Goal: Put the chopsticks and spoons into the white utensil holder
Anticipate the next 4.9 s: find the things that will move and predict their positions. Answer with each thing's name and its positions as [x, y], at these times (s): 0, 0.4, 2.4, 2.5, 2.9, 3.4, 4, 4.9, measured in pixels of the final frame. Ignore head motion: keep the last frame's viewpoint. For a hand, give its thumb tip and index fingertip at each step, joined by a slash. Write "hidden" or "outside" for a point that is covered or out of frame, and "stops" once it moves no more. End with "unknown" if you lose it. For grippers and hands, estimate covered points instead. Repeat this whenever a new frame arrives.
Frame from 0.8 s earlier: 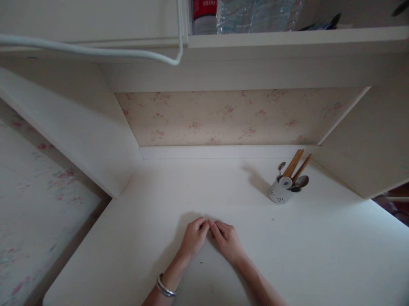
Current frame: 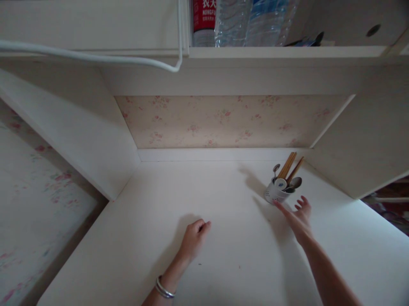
white perforated utensil holder: [277, 192] [272, 194] [215, 258] [216, 258] [216, 257] [216, 255] [215, 251] [218, 228]
bunch of chopsticks and spoons: [287, 174] [276, 174] [150, 189] [150, 188] [152, 184] [150, 186] [149, 188] [149, 189]
left hand: [210, 222]/[204, 234] [208, 222]/[202, 228] [153, 175]/[148, 174] [154, 175]/[149, 175] [158, 175]/[156, 175] [149, 177]/[145, 174] [151, 191]/[154, 186] [149, 194]/[149, 190]
right hand: [275, 201]/[301, 196] [263, 193]/[273, 189] [217, 248]/[204, 243] [217, 246]/[204, 243] [218, 246]/[204, 243] [218, 245]/[205, 241] [218, 242]/[208, 238] [221, 228]/[215, 214]

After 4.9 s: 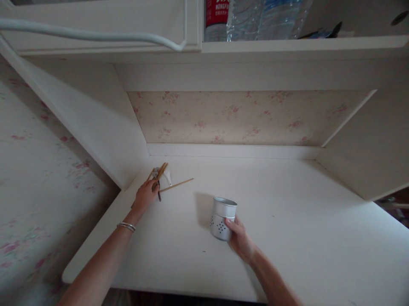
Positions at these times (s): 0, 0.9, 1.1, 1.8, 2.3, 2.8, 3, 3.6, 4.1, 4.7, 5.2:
white perforated utensil holder: [223, 218] [190, 163] [189, 164] [183, 165] stops
left hand: [158, 186]/[158, 182] [181, 228]/[184, 229] [181, 228]/[184, 229] [184, 230]/[187, 230] [213, 221]/[218, 220] [212, 213]/[216, 214] [211, 213]/[214, 215] [209, 211]/[213, 210] [212, 206]/[213, 206] [212, 210]/[215, 210] [212, 210]/[216, 211]
right hand: [226, 219]/[220, 206] [185, 168]/[194, 161] unknown

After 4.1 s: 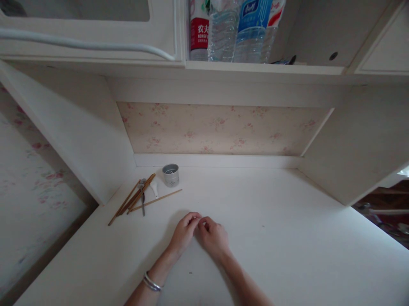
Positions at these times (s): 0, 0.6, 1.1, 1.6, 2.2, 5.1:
right hand: [202, 225]/[199, 227] [202, 226]/[198, 230] [202, 228]/[199, 230] [202, 231]/[198, 234] [202, 233]/[199, 238] [125, 201]/[132, 191]

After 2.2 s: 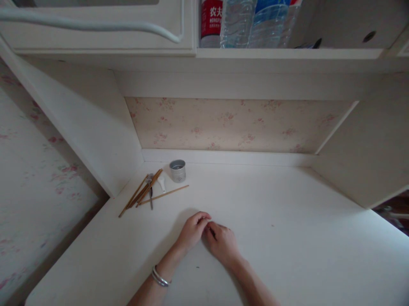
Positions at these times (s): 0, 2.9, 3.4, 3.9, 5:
white perforated utensil holder: [178, 171] [178, 171] [178, 171] [178, 171] [204, 174]
bunch of chopsticks and spoons: [149, 188] [147, 189] [164, 209] [176, 220] [178, 219]
single wooden chopstick: [133, 196] [133, 196] [133, 196] [135, 193] [167, 206]
left hand: [208, 219]/[212, 219] [210, 218]/[215, 218] [181, 264]/[191, 250] [142, 199]/[137, 192] [173, 223]/[173, 210]
right hand: [209, 229]/[206, 233] [134, 193]/[141, 184] [150, 217]/[157, 203] [179, 211]/[181, 202] [210, 177]/[209, 174]

